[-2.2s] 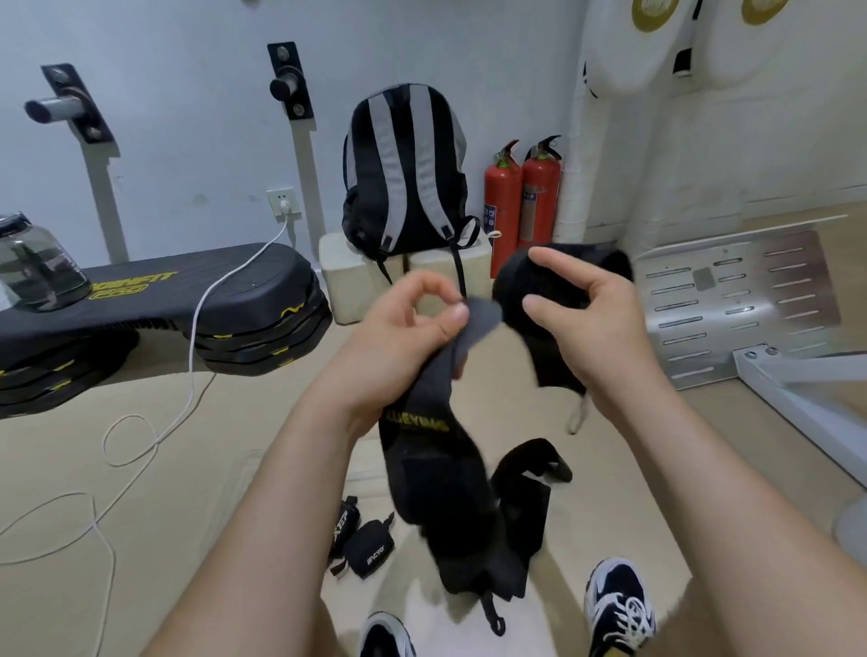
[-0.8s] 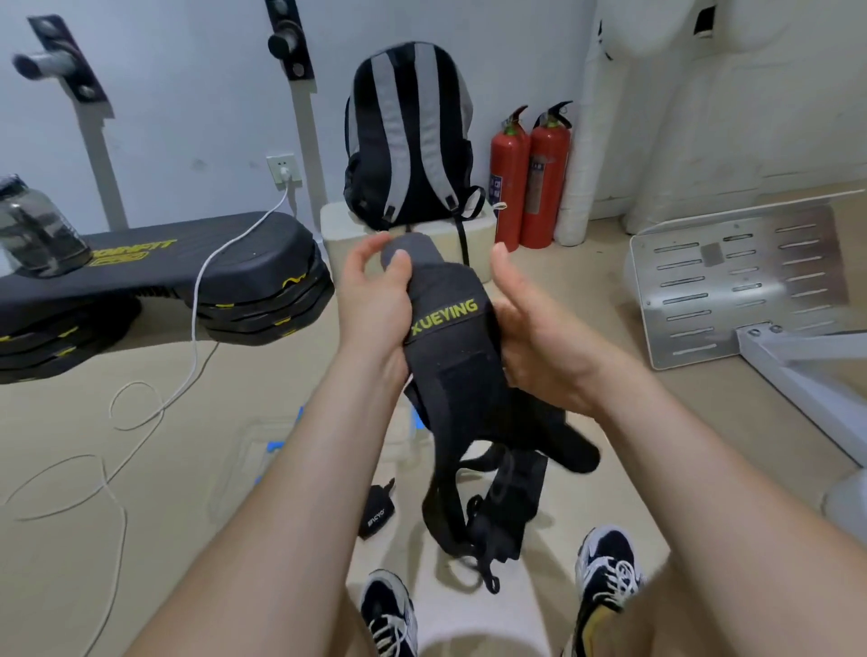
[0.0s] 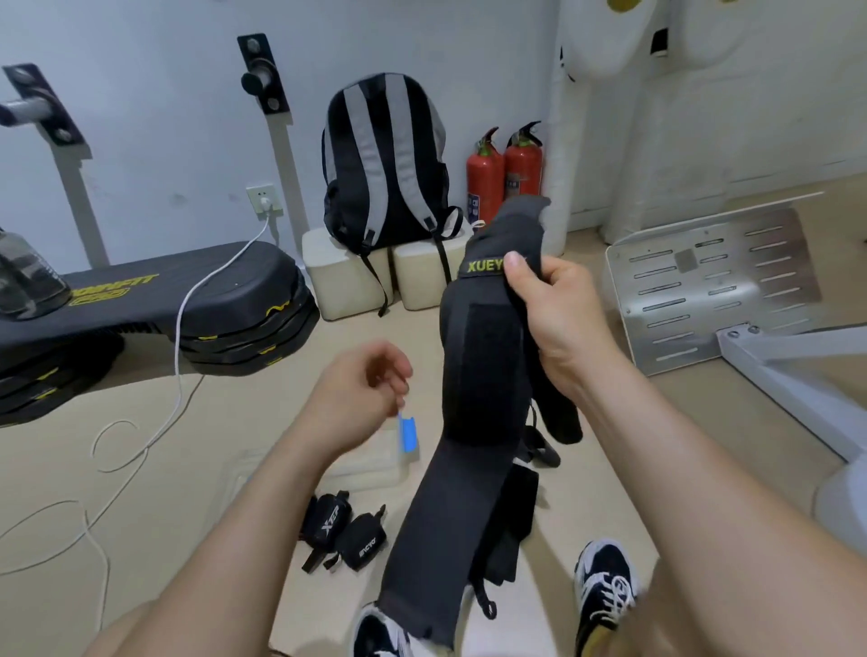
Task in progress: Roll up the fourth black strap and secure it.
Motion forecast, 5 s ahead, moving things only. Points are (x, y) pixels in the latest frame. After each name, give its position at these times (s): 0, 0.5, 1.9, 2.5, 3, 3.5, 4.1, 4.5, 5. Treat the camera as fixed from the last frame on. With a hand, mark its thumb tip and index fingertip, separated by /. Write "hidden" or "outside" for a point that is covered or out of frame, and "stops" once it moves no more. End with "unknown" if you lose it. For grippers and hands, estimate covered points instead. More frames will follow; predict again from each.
black wrist strap with yellow lettering: (485, 379) (458, 351) (431, 369) (431, 384) (450, 382) (460, 406) (452, 407) (434, 369) (478, 381)
left hand: (383, 399)/(412, 379) (442, 329)/(445, 317) (416, 313)/(426, 302) (424, 315)/(420, 305) (436, 295)/(446, 327) (445, 289)/(468, 295) (421, 283)/(430, 331) (440, 313)/(414, 324) (476, 321)/(475, 335)
right hand: (505, 251)/(490, 281) (471, 298)/(450, 310) (454, 350)/(435, 242) (445, 344)/(419, 256) (452, 308)/(447, 251) (450, 289)/(455, 253) (456, 311)/(453, 281) (455, 395)/(420, 374) (475, 339)/(466, 310)

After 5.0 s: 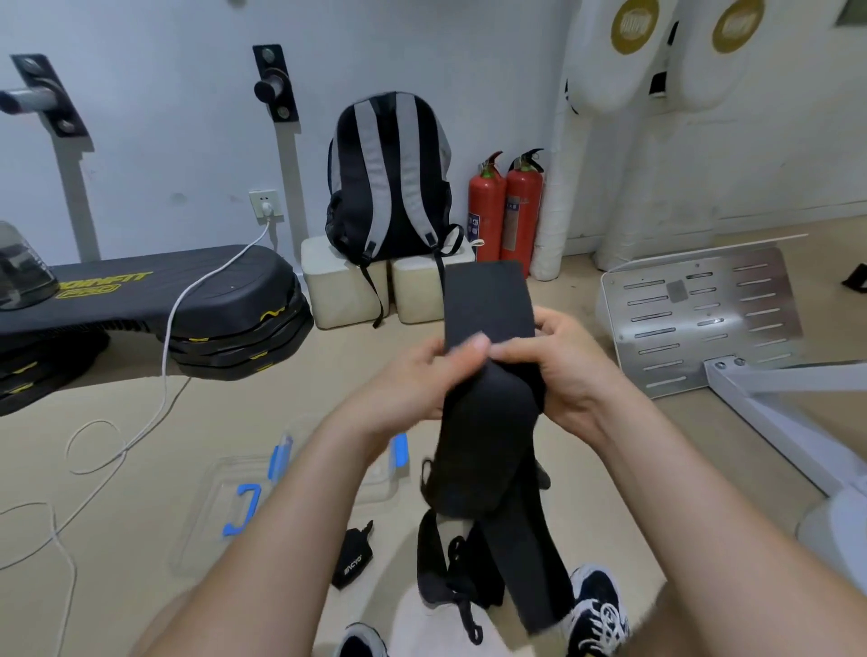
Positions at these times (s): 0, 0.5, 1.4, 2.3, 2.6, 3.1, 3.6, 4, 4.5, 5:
black wrist strap with yellow lettering: (488, 400) (453, 411) (474, 449) (520, 385) (484, 298) (462, 467) (455, 482) stops
left hand: (490, 340)/(486, 354) (421, 312)/(432, 304) (472, 353)/(478, 346) (493, 455)/(516, 413) (482, 374)/(489, 356) (462, 518)/(470, 511) (453, 567)/(465, 562) (457, 561)/(456, 559) (455, 565)/(456, 547) (446, 553)/(446, 552)
right hand: (486, 358)/(479, 328) (446, 365)/(432, 352) (477, 336)/(481, 304) (548, 306)/(531, 292) (497, 226)/(475, 210) (488, 466)/(472, 454) (470, 519)/(461, 524) (476, 563)/(466, 566) (483, 551)/(476, 551) (466, 553)/(465, 555)

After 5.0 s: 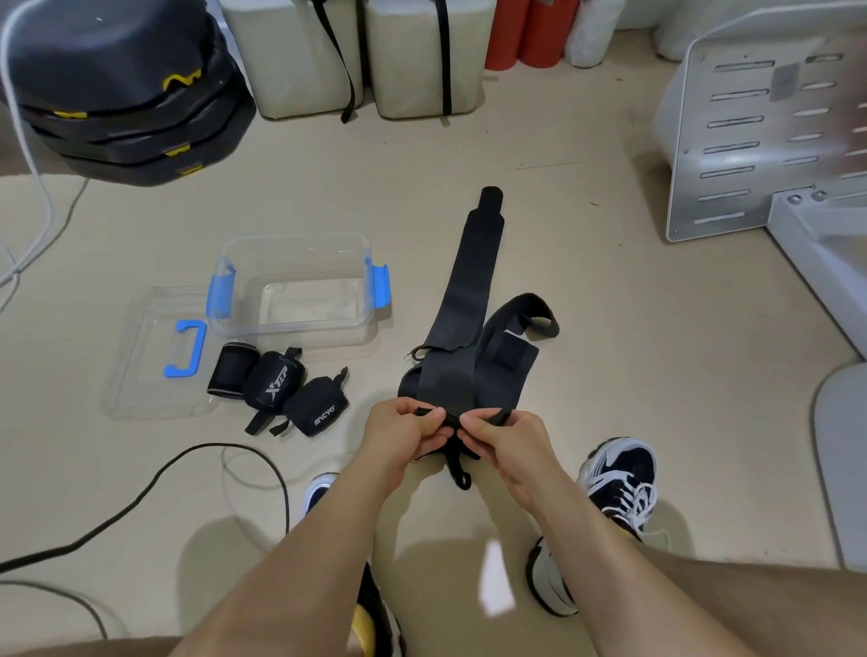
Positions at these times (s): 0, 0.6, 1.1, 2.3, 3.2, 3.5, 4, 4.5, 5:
left hand: (439, 416)/(439, 415) (455, 396)/(453, 388) (447, 396)/(437, 404) (448, 393)/(445, 403) (436, 403)/(420, 396) (430, 406)/(412, 395) (433, 402)/(423, 392) (429, 359)/(438, 344) (443, 336)/(448, 332)
right hand: (465, 419)/(464, 422) (478, 384)/(484, 390) (461, 413)/(458, 408) (460, 404)/(459, 402) (445, 408)/(453, 403) (465, 384)/(482, 391) (440, 409)/(449, 371) (449, 408)/(449, 383) (448, 410)/(454, 375)

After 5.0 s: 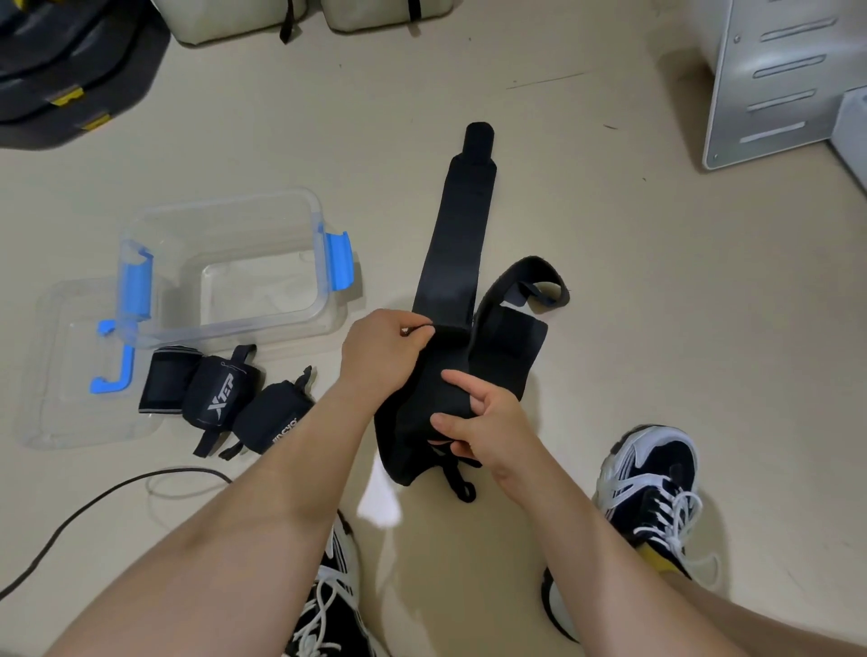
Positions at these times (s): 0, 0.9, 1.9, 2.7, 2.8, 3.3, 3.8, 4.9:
left hand: (424, 324)/(431, 317) (395, 366)/(432, 347) (422, 410)/(429, 408) (423, 413)/(424, 405) (419, 406)/(420, 409) (422, 405)/(425, 409) (415, 400)/(410, 406) (424, 418)/(430, 406)
right hand: (435, 424)/(441, 373) (434, 410)/(457, 342) (435, 397)/(450, 365) (447, 404)/(438, 391) (445, 406)/(436, 393) (437, 402)/(429, 405) (440, 403)/(449, 407) (452, 398)/(445, 402)

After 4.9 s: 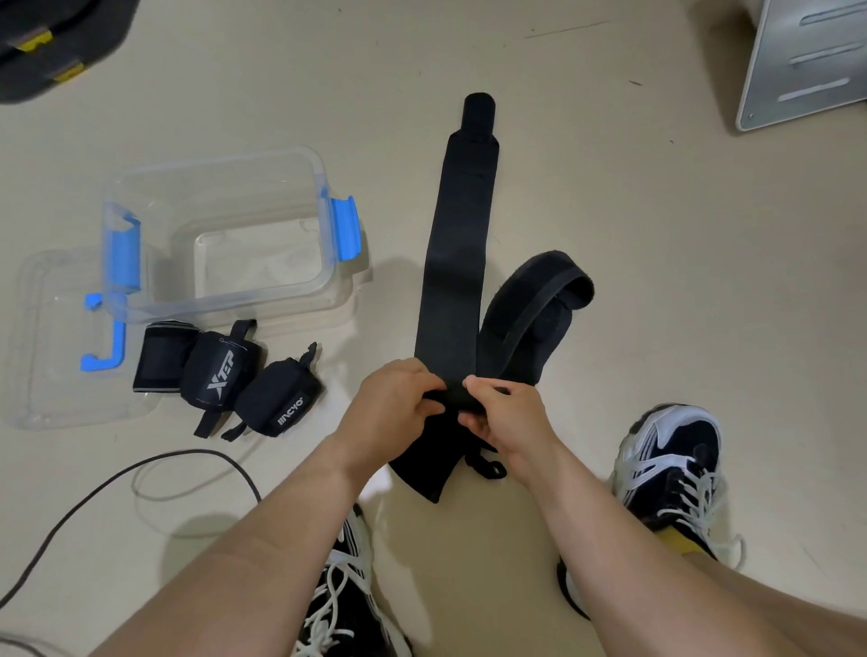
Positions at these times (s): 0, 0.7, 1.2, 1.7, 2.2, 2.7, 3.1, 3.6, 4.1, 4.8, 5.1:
black wrist strap with yellow lettering: (451, 284) (426, 293) (561, 195) hidden hidden hidden hidden hidden hidden hidden hidden
left hand: (438, 397)/(444, 384) (433, 386)/(444, 381) (566, 215)/(599, 131) unknown
right hand: (468, 376)/(460, 381) (463, 365)/(470, 386) (575, 44)/(675, 30) unknown

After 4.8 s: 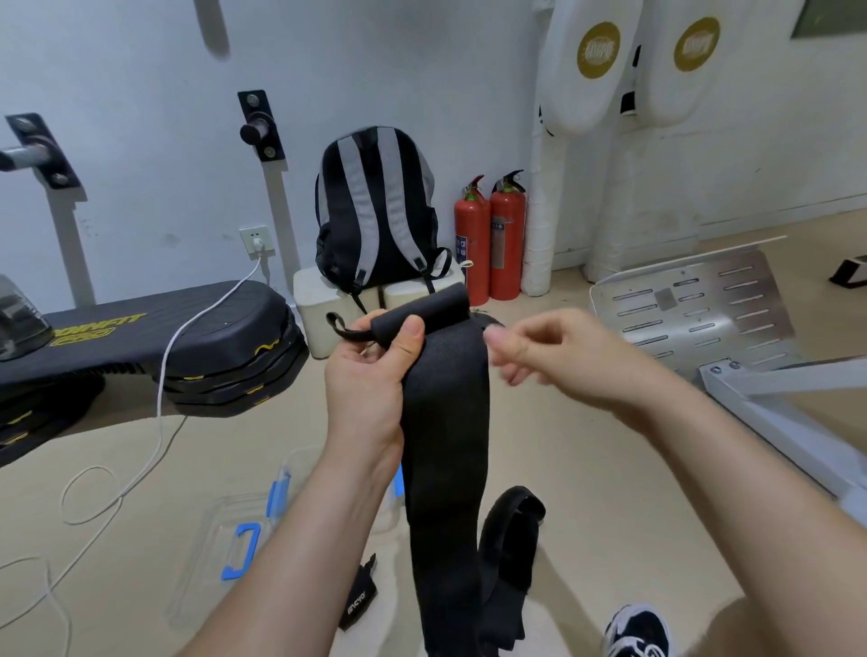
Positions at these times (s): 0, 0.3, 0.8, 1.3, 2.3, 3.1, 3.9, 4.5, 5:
black wrist strap with yellow lettering: (444, 413) (467, 401) (453, 416) (447, 428) (448, 432) (446, 415) (469, 422) (465, 436) (451, 439)
left hand: (420, 320)/(410, 307) (421, 313)/(414, 301) (421, 329)/(408, 304) (423, 358)/(431, 333) (437, 367)/(440, 334) (435, 354)/(424, 329) (449, 359)/(454, 338) (465, 401)/(464, 353) (456, 399)/(461, 354)
right hand: (484, 330)/(489, 363) (463, 335)/(445, 346) (441, 348)/(447, 357) (450, 334)/(429, 334) (452, 355)/(459, 327) (435, 356)/(463, 314) (462, 353)/(457, 327) (466, 385)/(451, 376) (458, 384)/(442, 383)

